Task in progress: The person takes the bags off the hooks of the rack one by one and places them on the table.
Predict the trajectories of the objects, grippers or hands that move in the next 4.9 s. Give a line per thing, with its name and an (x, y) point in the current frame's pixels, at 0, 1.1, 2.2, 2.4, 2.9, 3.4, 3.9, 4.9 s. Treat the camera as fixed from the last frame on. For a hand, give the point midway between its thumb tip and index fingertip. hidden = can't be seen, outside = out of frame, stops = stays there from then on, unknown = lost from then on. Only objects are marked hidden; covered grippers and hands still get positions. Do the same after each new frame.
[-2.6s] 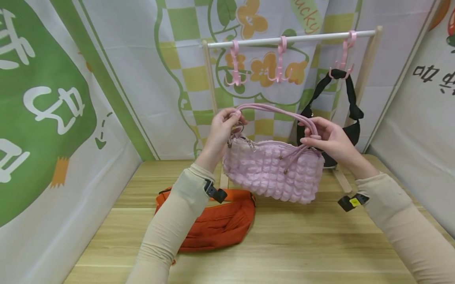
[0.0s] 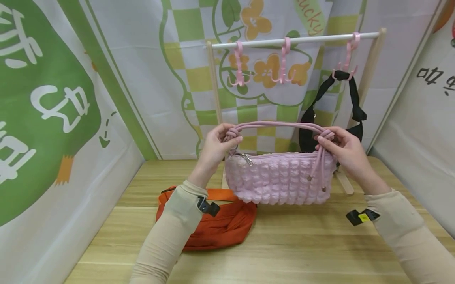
pink quilted handbag: (280, 177) (283, 181) (289, 185) (292, 185) (294, 186) (297, 184) (298, 179) (303, 187)
left hand: (234, 135) (234, 134) (238, 136) (240, 136) (242, 135) (244, 132) (245, 126) (249, 134)
right hand: (311, 137) (315, 140) (322, 142) (325, 141) (327, 139) (329, 137) (331, 130) (335, 139)

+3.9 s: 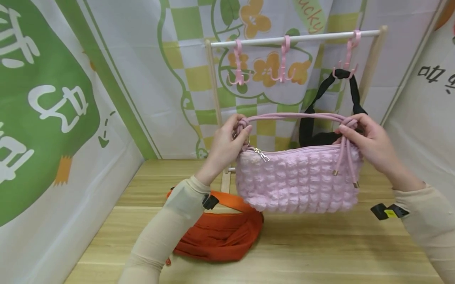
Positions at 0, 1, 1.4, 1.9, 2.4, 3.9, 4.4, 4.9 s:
pink quilted handbag: (298, 179) (303, 187) (304, 197) (301, 207) (296, 214) (295, 217) stops
left hand: (244, 126) (249, 134) (249, 146) (246, 158) (246, 168) (245, 178) (244, 179) (244, 182)
right hand: (332, 129) (335, 138) (333, 148) (329, 158) (321, 169) (306, 170) (307, 173) (306, 178)

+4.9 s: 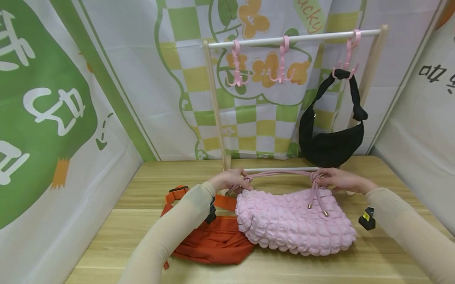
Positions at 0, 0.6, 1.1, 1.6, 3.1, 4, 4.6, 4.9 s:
left hand: (244, 184) (244, 185) (243, 187) (243, 188) (240, 188) (243, 184) (261, 164) (267, 154)
right hand: (306, 179) (304, 182) (305, 185) (305, 187) (302, 184) (310, 177) (319, 166) (326, 151)

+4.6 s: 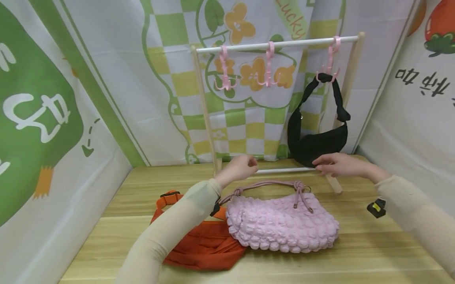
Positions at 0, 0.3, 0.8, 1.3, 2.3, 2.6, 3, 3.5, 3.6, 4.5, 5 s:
left hand: (251, 166) (256, 156) (266, 139) (272, 129) (276, 119) (276, 116) (280, 112) (287, 110) (289, 108) (295, 106) (297, 107)
right hand: (307, 166) (313, 152) (320, 130) (331, 106) (347, 60) (347, 53) (338, 48) stops

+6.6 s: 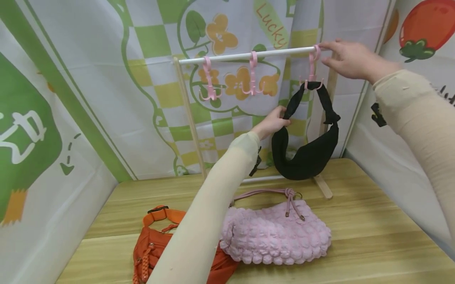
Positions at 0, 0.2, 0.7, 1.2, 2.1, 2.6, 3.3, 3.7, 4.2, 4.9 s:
black crescent shoulder bag: (306, 160) (305, 160) (301, 159) (298, 157) (293, 155) (292, 153) (289, 149) (289, 149) (287, 144) (285, 139)
left hand: (282, 118) (281, 118) (279, 114) (277, 109) (278, 96) (279, 92) (280, 84) (281, 80) (285, 73) (291, 64)

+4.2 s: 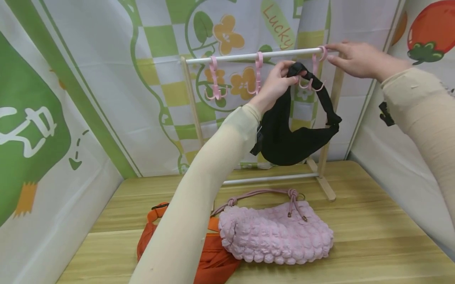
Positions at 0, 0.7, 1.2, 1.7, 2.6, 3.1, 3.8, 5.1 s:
black crescent shoulder bag: (291, 144) (289, 139) (291, 140) (290, 144) (291, 153) (290, 154) (294, 160) (288, 168)
left hand: (291, 74) (297, 65) (300, 66) (300, 71) (298, 78) (295, 78) (295, 81) (283, 90)
right hand: (319, 53) (318, 52) (317, 53) (318, 52) (329, 65) (325, 82) (323, 93) (314, 124)

